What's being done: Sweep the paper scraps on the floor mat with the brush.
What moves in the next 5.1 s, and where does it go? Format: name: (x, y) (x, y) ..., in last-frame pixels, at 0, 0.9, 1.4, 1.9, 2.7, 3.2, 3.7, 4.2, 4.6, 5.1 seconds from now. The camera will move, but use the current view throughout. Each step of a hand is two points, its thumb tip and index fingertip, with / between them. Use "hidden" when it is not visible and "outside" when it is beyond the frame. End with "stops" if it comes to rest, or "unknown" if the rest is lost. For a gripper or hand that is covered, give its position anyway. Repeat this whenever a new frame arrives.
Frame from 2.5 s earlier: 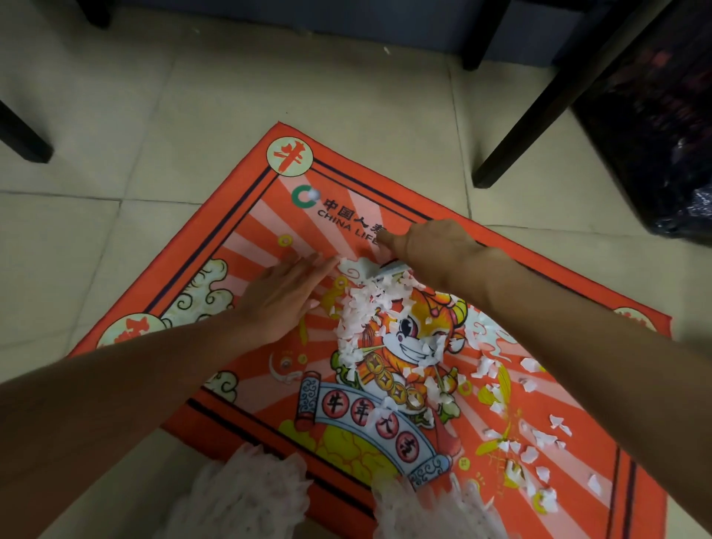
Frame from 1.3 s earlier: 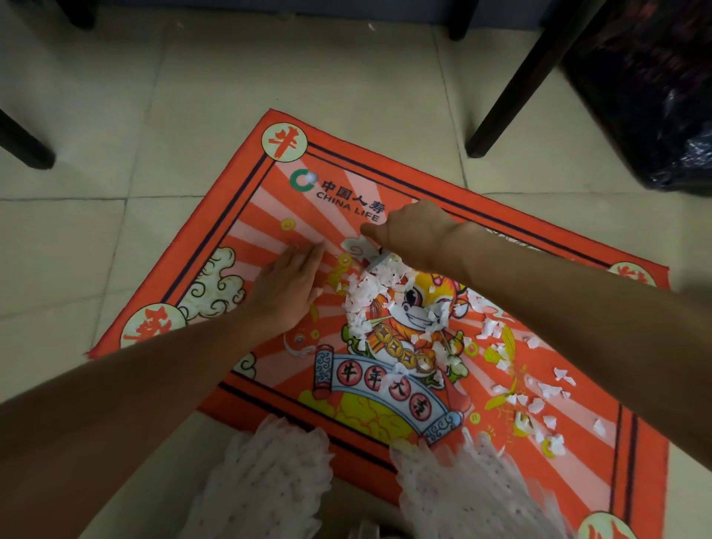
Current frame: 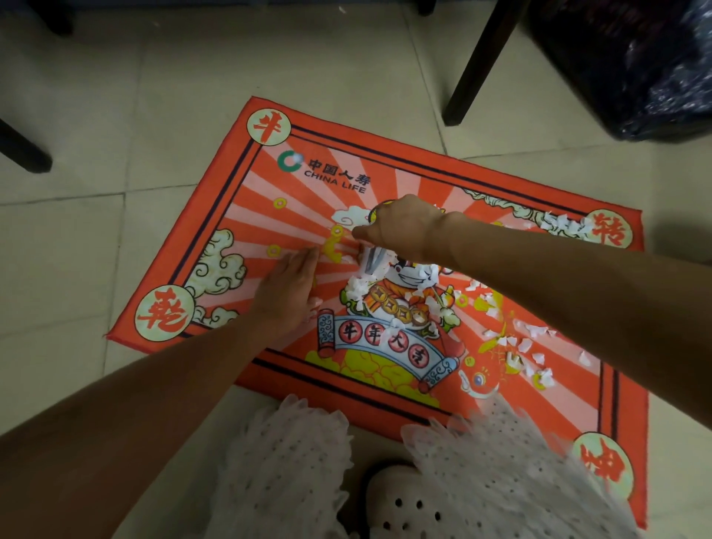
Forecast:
small grey-blue hand brush: (374, 260) (367, 254) (350, 277) (363, 288) (362, 276) (386, 269) (396, 265) (407, 261) (404, 282) (414, 343)
white paper scraps: (395, 278) (402, 276) (418, 288) (428, 298) (417, 287) (427, 286) (432, 281) (436, 277) (430, 249) (430, 249)
left hand: (319, 297)/(312, 244) (341, 321)/(319, 246) (338, 336)/(319, 255) (341, 336)/(314, 250) (345, 329)/(318, 249) (357, 330)/(333, 252) (358, 330)/(333, 253) (361, 329)/(337, 252) (360, 334)/(336, 255) (359, 337)/(334, 258)
right hand: (390, 226)/(343, 216) (388, 226)/(341, 211) (365, 245)/(326, 242) (373, 262)/(335, 261) (376, 254)/(343, 248) (402, 246)/(360, 245) unknown

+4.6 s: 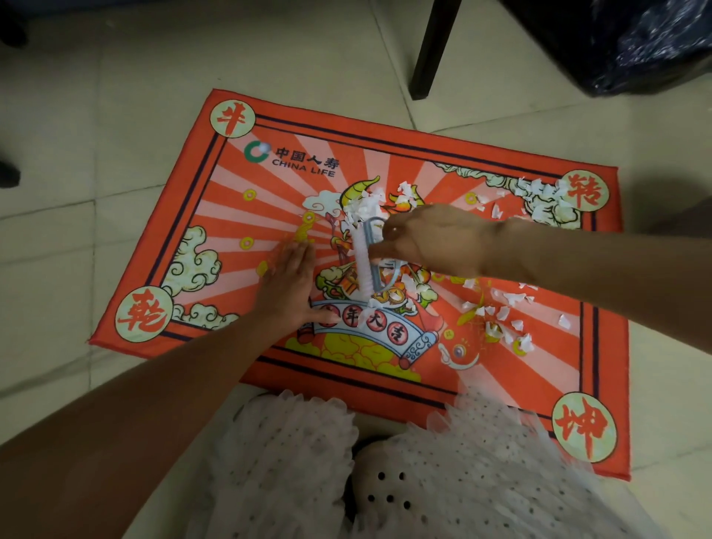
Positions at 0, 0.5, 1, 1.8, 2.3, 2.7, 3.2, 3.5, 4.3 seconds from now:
small grey-blue hand brush: (372, 261) (388, 321) (389, 334) (389, 259) (394, 245) (357, 256) (370, 243) (366, 320) (394, 249)
white paper scraps: (367, 208) (367, 208) (367, 208) (373, 231) (361, 218) (366, 223) (399, 238) (367, 213) (367, 213)
right hand: (416, 241)/(362, 243) (441, 392)/(396, 349) (402, 433)/(373, 357) (408, 304)/(374, 253) (421, 245)/(399, 213) (374, 233)/(352, 214) (378, 213)/(364, 202) (378, 285)/(354, 276) (410, 224)/(380, 212)

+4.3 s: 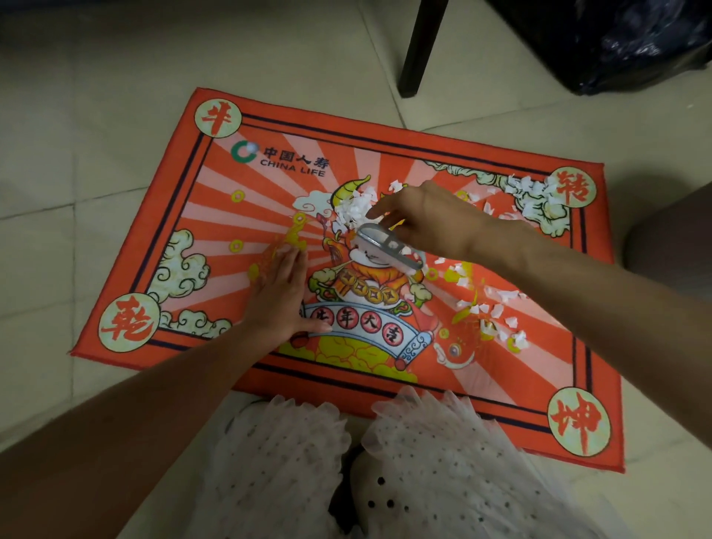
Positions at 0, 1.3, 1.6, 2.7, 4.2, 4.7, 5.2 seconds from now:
small grey-blue hand brush: (388, 249) (524, 167) (524, 165) (527, 156) (547, 167) (478, 184) (480, 183)
left hand: (332, 325)/(301, 246) (406, 308)/(430, 222) (408, 307)/(428, 216) (422, 291)/(439, 215) (420, 289)/(448, 222) (419, 286)/(450, 225) (418, 287)/(451, 229)
right hand: (403, 223)/(373, 211) (559, 173)/(517, 141) (542, 200)/(490, 150) (569, 165)/(525, 143) (574, 168)/(540, 156) (501, 181)/(471, 161) (479, 173)/(466, 151)

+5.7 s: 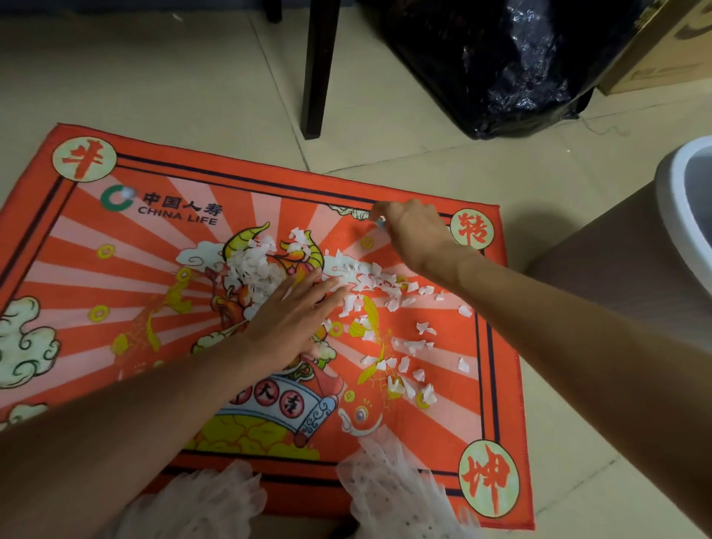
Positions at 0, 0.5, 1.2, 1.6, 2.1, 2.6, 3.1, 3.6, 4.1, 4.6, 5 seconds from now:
small grey-blue hand brush: (380, 222) (328, 261) (352, 248) (325, 268) (443, 242) (437, 256) (392, 281) (407, 277) (330, 279) (459, 282) (479, 299)
white paper scraps: (256, 270) (256, 270) (256, 270) (256, 270) (256, 270) (256, 270) (256, 270) (256, 270) (273, 282) (277, 286) (277, 286)
left hand: (318, 347)/(347, 280) (296, 366)/(329, 295) (271, 369)/(319, 308) (271, 369)/(317, 308) (299, 375)/(354, 317) (331, 388)/(377, 318) (330, 387)/(376, 318) (323, 387)/(364, 318) (313, 382)/(353, 316) (316, 385)/(365, 317) (341, 397)/(383, 320)
right hand: (398, 223)/(372, 207) (349, 250)/(320, 232) (338, 219)/(331, 207) (319, 237)/(301, 220) (444, 223)/(432, 211) (457, 254)/(434, 236) (386, 249)/(379, 239) (402, 250)/(389, 242) (356, 275)/(328, 256) (464, 252)/(447, 248) (488, 273)/(473, 269)

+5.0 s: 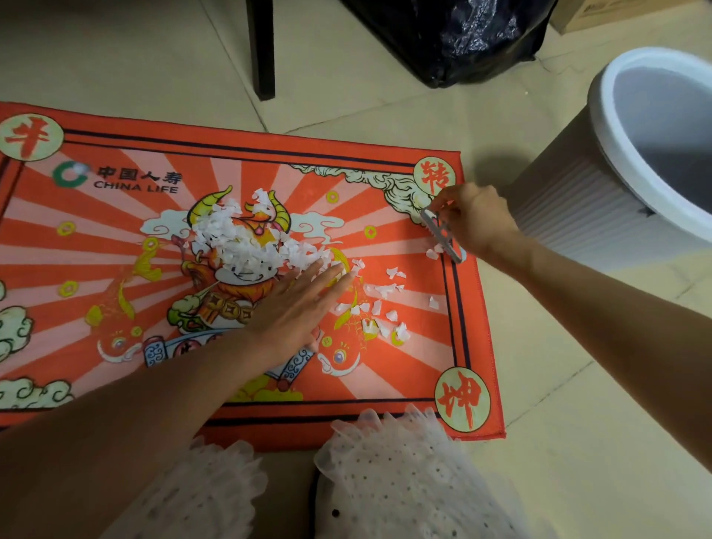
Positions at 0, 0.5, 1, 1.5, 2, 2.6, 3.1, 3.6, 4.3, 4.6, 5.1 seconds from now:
small grey-blue hand brush: (441, 237) (382, 245) (331, 247) (415, 248) (432, 284) (407, 270) (364, 276) (325, 266) (432, 308) (401, 310) (336, 297)
left hand: (319, 343)/(350, 265) (318, 344)/(343, 268) (301, 344)/(321, 267) (319, 340)/(344, 269) (327, 346)/(350, 275) (325, 343)/(343, 271) (307, 341)/(321, 263) (287, 338)/(290, 256) (311, 345)/(321, 266) stops
right hand: (447, 210)/(433, 209) (388, 212)/(373, 206) (329, 213)/(319, 203) (413, 214)/(401, 206) (445, 255)/(427, 243) (426, 238)/(407, 222) (379, 243)/(360, 221) (334, 229)/(320, 207) (444, 276)/(426, 247) (425, 285)/(404, 257) (351, 261)/(337, 234)

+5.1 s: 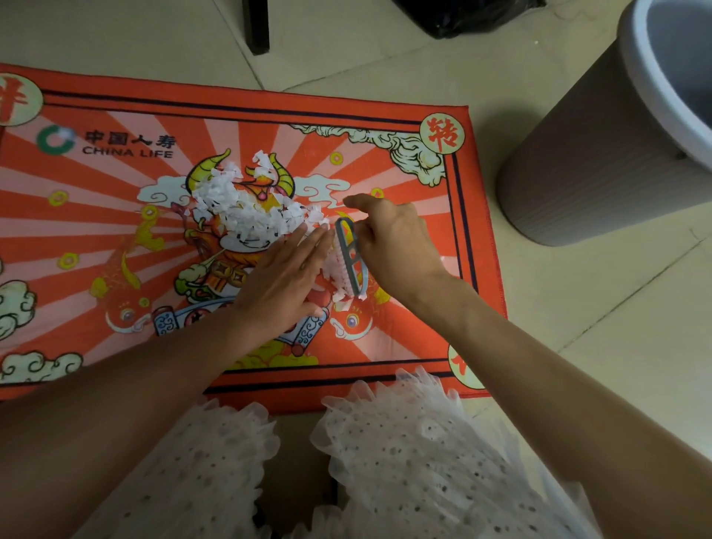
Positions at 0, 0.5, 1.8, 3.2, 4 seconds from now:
small grey-blue hand brush: (349, 259) (447, 233) (360, 243) (347, 260) (338, 218)
left hand: (321, 312)/(326, 231) (323, 312)/(328, 230) (302, 311)/(304, 225) (293, 309)/(291, 224) (283, 309)/(272, 220)
right hand: (364, 221)/(347, 193) (468, 201)/(445, 176) (378, 206)/(358, 190) (375, 227)/(352, 206) (367, 181)/(351, 162)

